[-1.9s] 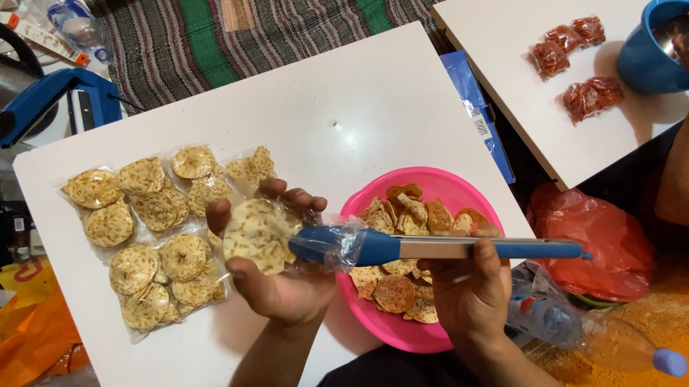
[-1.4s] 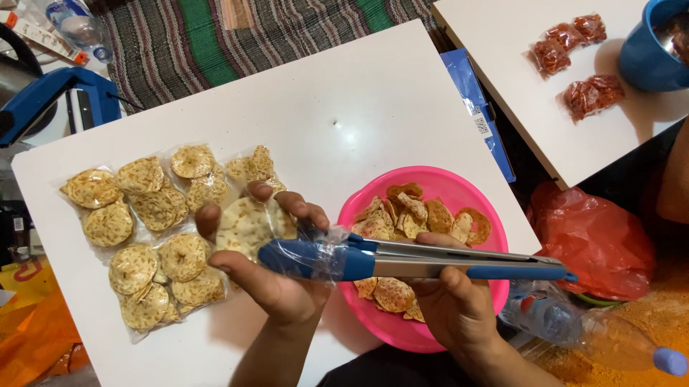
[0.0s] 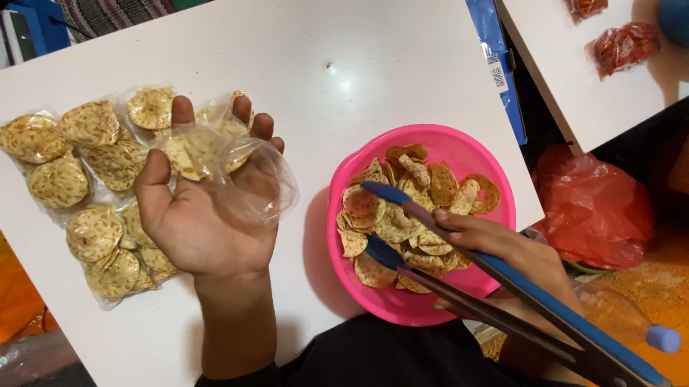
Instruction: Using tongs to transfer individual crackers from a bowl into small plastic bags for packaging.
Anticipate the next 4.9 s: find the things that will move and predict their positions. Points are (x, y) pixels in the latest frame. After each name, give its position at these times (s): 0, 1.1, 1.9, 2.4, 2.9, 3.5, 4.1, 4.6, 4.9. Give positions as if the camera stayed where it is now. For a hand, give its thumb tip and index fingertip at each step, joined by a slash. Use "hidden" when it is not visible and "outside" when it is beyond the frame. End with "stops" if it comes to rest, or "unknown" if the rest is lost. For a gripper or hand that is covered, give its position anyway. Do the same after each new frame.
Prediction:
blue-tipped metal tongs: (511, 292) (593, 278) (563, 298) (563, 287) (565, 252) (546, 230) (588, 272) (539, 283) (524, 276)
clear plastic bag of crackers: (224, 167) (220, 163) (229, 162) (255, 161) (253, 161) (254, 160) (264, 164) (281, 163) (282, 159)
speckled round cracker: hidden hidden hidden hidden (434, 237) (432, 240) (390, 204) (354, 191) (348, 171)
left hand: (163, 156)/(188, 96) (158, 158)/(184, 94) (171, 155)/(195, 96) (199, 148)/(224, 88) (194, 146)/(219, 88) (193, 146)/(220, 86) (201, 162)/(214, 96) (266, 155)/(232, 97) (308, 166)/(212, 100)
right hand: (440, 308)/(448, 239) (590, 332)/(648, 245) (560, 346)/(584, 295) (530, 326)/(551, 259) (511, 297)/(525, 210) (501, 276)/(514, 200) (566, 317)/(619, 236) (560, 346)/(642, 279) (528, 340)/(613, 281)

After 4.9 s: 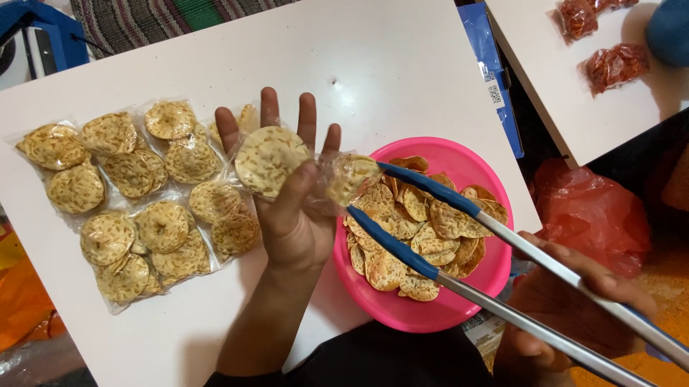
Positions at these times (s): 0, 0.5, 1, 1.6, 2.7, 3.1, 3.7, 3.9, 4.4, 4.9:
blue-tipped metal tongs: (522, 282) (506, 288) (505, 295) (517, 312) (512, 315) (530, 315) (508, 311) (491, 304) (478, 318) (477, 326)
clear plastic bag of crackers: (289, 167) (277, 167) (286, 162) (313, 173) (320, 172) (328, 175) (313, 170) (298, 170) (309, 175) (303, 170)
speckled round cracker: (351, 178) (326, 190) (324, 172) (341, 191) (342, 196) (348, 203) (340, 190) (322, 187) (324, 194) (322, 194)
left hand: (314, 173)/(222, 110) (304, 166)/(221, 112) (333, 170)/(262, 96) (330, 191)/(333, 123) (328, 185)/(312, 116) (335, 190)/(321, 119) (284, 161)/(286, 103) (254, 158)/(261, 120) (274, 141)/(297, 118) (243, 148)/(274, 112)
right hand: (527, 344)/(608, 287) (505, 339)/(570, 273) (493, 353)/(578, 293) (531, 374)/(595, 354) (525, 377)/(593, 359) (549, 380)/(609, 368) (520, 368)/(583, 347) (499, 362)/(568, 345) (502, 380)/(546, 364) (497, 378)/(552, 370)

